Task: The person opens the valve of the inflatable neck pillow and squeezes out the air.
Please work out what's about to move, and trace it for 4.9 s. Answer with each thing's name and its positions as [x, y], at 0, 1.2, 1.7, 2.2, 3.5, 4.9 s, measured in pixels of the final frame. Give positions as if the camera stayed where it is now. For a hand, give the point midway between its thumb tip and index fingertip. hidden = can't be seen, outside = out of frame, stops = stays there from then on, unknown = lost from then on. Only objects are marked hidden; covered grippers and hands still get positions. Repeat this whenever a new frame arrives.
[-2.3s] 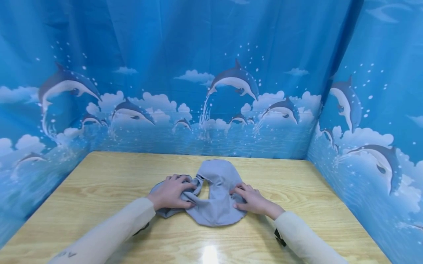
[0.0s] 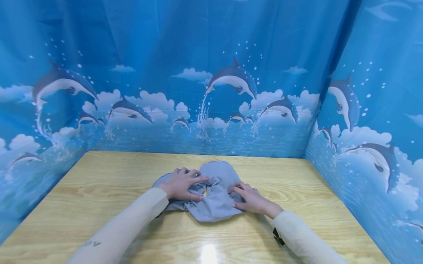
left hand: [207, 188] [205, 190] [212, 190] [211, 194] [210, 198] [196, 184]

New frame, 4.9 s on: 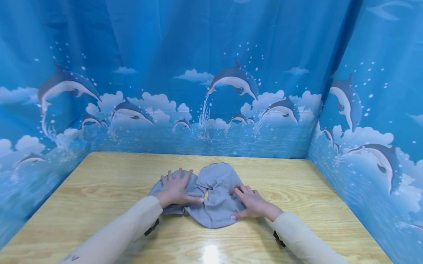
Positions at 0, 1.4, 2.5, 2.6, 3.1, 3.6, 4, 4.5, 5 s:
left hand: [198, 184] [204, 188] [217, 191] [217, 191] [215, 193] [213, 195] [215, 189] [214, 191] [213, 194]

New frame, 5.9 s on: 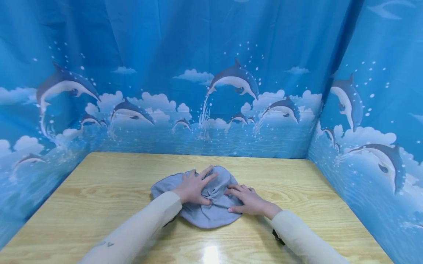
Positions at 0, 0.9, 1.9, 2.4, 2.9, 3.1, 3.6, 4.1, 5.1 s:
gray inflatable neck pillow: [203, 197] [203, 197] [203, 198] [202, 198] [200, 203] [200, 203] [203, 201] [202, 202] [200, 206]
left hand: [216, 188] [215, 191] [214, 192] [217, 194] [215, 194] [214, 195] [217, 198] [216, 199] [216, 205]

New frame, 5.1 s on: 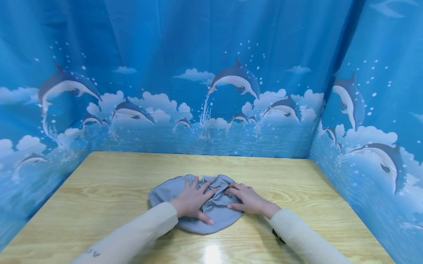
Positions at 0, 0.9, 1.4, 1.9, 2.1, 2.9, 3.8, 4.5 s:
left hand: [217, 204] [212, 211] [212, 212] unknown

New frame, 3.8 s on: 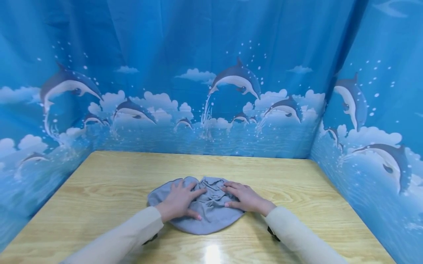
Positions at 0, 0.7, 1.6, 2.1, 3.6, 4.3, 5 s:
left hand: [204, 203] [193, 197] [191, 198] [191, 210] unknown

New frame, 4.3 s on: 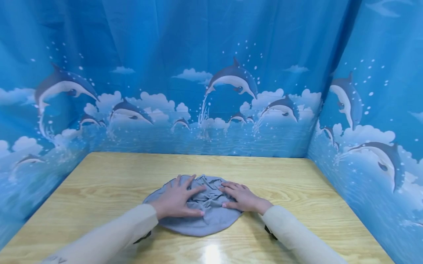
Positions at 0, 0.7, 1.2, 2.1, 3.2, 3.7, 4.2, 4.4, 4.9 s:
left hand: [205, 199] [207, 200] [210, 194] [211, 192] [211, 207] [212, 205] [212, 204] [210, 201] [197, 194]

